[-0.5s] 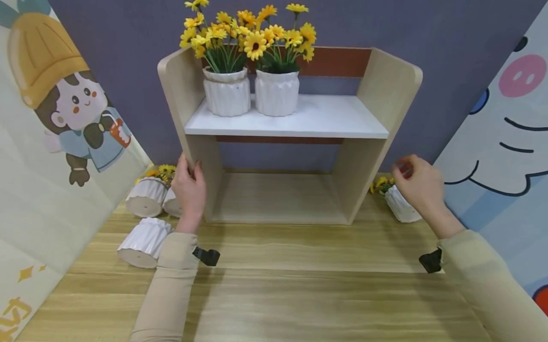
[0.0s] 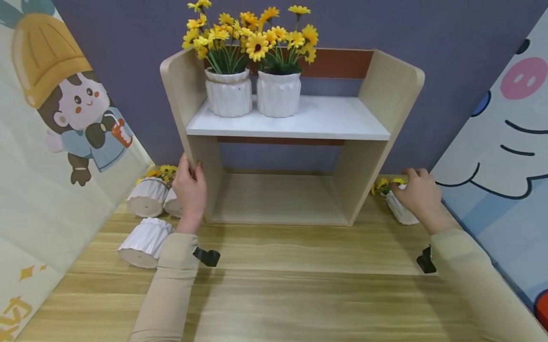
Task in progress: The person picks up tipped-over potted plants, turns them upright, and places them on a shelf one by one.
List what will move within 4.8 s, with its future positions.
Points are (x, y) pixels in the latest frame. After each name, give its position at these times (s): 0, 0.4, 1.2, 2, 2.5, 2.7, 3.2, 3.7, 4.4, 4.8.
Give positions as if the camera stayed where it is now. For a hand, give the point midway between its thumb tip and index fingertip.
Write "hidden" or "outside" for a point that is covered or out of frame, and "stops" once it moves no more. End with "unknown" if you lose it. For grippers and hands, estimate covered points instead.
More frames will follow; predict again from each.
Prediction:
white pot with yellow flowers: (401, 206) (400, 205) (400, 203) (412, 208) (416, 207) (416, 207) (413, 208) (416, 214) stops
right hand: (403, 180) (402, 189) (403, 193) (420, 199) (425, 202) (424, 203) (424, 209) (430, 218) (429, 207) (428, 205)

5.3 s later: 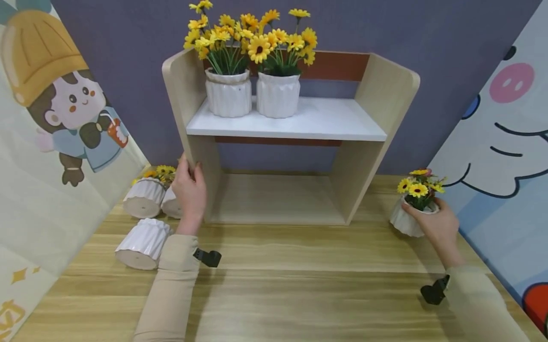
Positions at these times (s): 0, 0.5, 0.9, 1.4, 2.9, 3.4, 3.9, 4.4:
white pot with yellow flowers: (413, 209) (417, 200) (419, 196) (426, 182) (373, 117) (352, 107) (342, 98) (331, 92)
right hand: (426, 202) (432, 190) (436, 184) (442, 172) (384, 97) (362, 85) (352, 77) (338, 71)

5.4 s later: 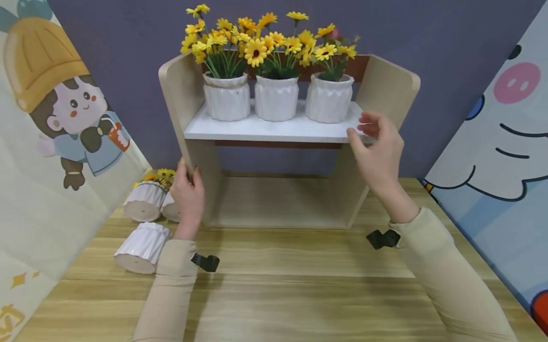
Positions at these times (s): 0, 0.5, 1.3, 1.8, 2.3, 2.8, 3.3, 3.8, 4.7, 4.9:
white pot with red succulent: (142, 248) (142, 248) (142, 248) (142, 248) (152, 249) (152, 248) (156, 247) (162, 242) (167, 241) (167, 241)
left hand: (192, 161) (193, 163) (172, 190) (161, 215) (163, 230) (159, 230) (160, 233) (159, 226) (157, 232) (158, 233)
right hand: (360, 120) (392, 146) (381, 153) stops

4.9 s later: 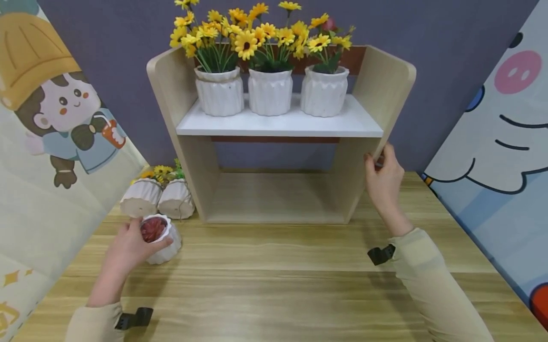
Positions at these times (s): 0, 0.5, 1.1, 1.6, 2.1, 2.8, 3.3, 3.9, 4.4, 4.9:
white pot with red succulent: (160, 239) (167, 240) (212, 233) (246, 222) (268, 209) (288, 203) (299, 202) (312, 195) (315, 189) (314, 189)
left hand: (153, 231) (163, 229) (213, 224) (247, 214) (273, 202) (292, 194) (302, 191) (314, 186) (318, 180) (317, 180)

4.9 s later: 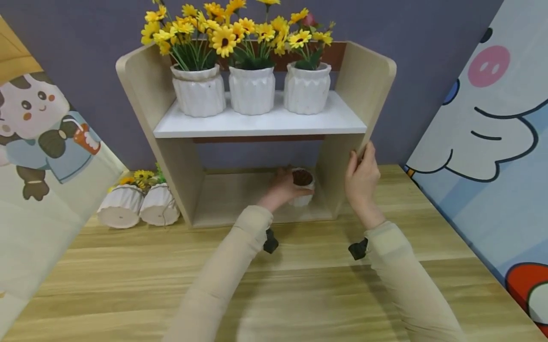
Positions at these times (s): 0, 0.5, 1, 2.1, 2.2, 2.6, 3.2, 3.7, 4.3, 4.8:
left hand: (303, 178) (282, 190) (259, 204) (174, 207) (166, 204) (158, 190) (164, 188) (166, 189) (159, 194) (154, 206)

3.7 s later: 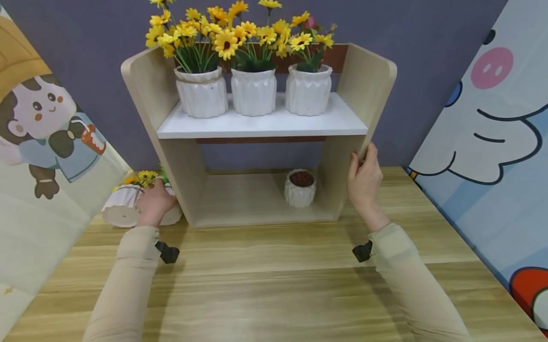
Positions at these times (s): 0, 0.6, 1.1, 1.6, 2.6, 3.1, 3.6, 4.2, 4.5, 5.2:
white pot with multicolored flowers: (170, 202) (166, 204) (161, 212) (157, 224) (157, 230) (170, 240) (183, 250) (225, 230) (243, 216) (259, 201)
left hand: (169, 189) (162, 194) (157, 205) (154, 223) (151, 225) (165, 232) (185, 242) (226, 224) (242, 213) (257, 196)

